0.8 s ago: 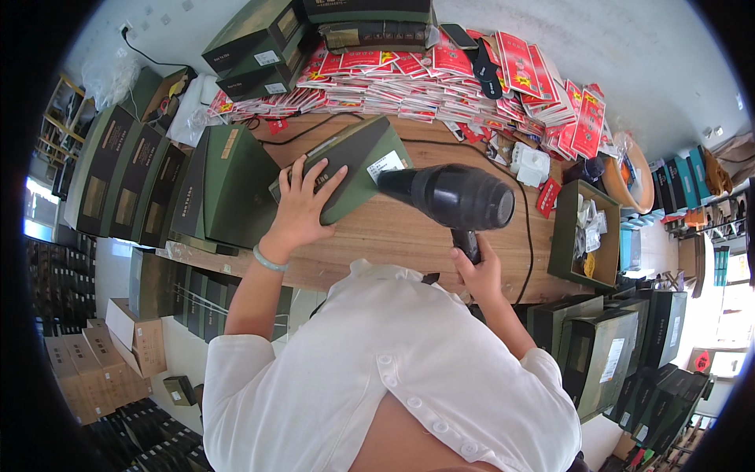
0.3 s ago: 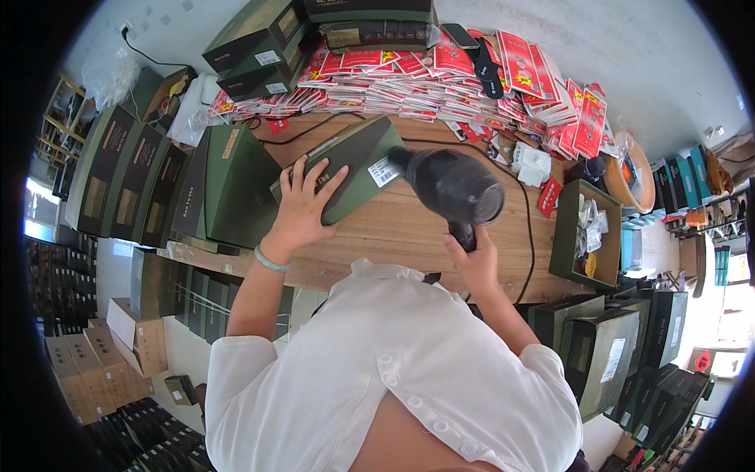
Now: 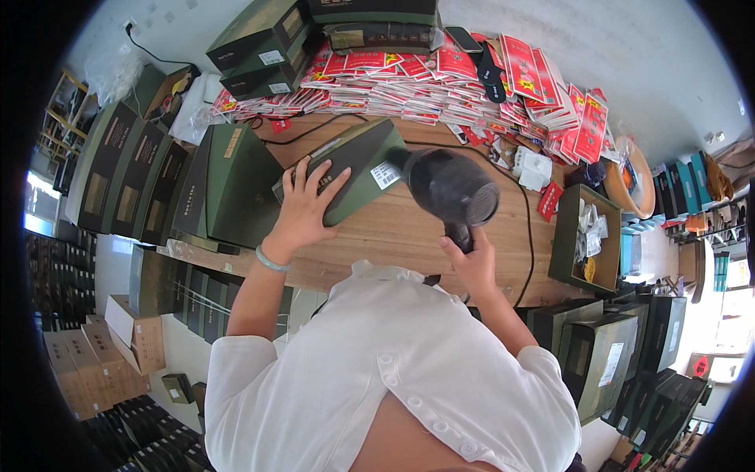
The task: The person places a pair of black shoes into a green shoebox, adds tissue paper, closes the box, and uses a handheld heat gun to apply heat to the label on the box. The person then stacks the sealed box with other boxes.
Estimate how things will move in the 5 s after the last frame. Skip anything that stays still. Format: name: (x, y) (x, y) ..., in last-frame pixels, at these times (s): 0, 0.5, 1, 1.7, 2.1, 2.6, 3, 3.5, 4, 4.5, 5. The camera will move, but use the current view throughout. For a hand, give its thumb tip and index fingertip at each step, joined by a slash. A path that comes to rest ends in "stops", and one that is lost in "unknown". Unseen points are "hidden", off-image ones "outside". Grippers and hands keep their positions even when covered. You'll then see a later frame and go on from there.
black hair dryer (heat gun): (451, 189) (448, 190) (453, 210) (464, 180) (463, 179) (467, 196) (464, 192) (461, 194) (464, 178) (440, 196) (447, 202)
right hand: (439, 239)/(454, 227) (436, 242)/(452, 228) (444, 258)/(457, 247) (454, 232)/(467, 222) (452, 232)/(466, 222) (460, 246)/(475, 230) (456, 242)/(470, 226) (455, 248)/(470, 234) (451, 234)/(466, 226) (438, 248)/(455, 231) (443, 254)/(459, 243)

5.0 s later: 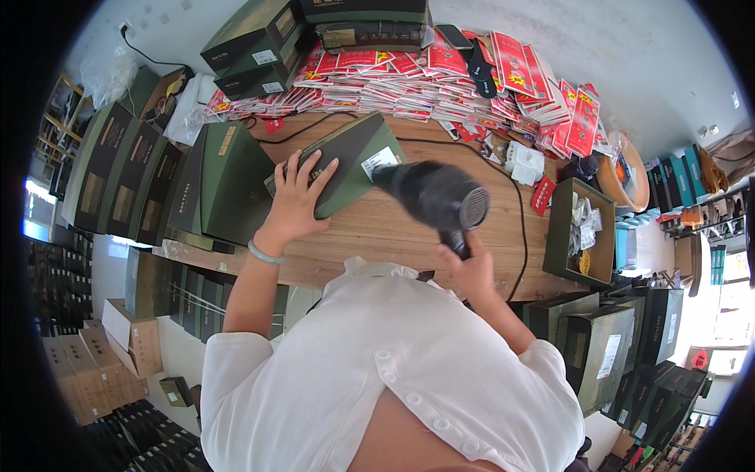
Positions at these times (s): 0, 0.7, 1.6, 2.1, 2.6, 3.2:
black hair dryer (heat gun): (439, 196) (423, 191) (507, 191) (494, 200) (489, 194) (489, 194)
green shoebox with white barcode label: (336, 164) (335, 164) (352, 189) (372, 212) (370, 224) (368, 224)
left hand: (323, 219)/(337, 163) (322, 219)/(335, 162) (329, 245)/(349, 193) (348, 274)/(376, 235) (351, 284)/(378, 251) (353, 283)/(379, 251)
right hand: (435, 248)/(452, 237) (426, 240)/(440, 231) (495, 219)/(497, 228) (491, 222)/(508, 220) (432, 206)/(434, 194) (432, 206)/(428, 196)

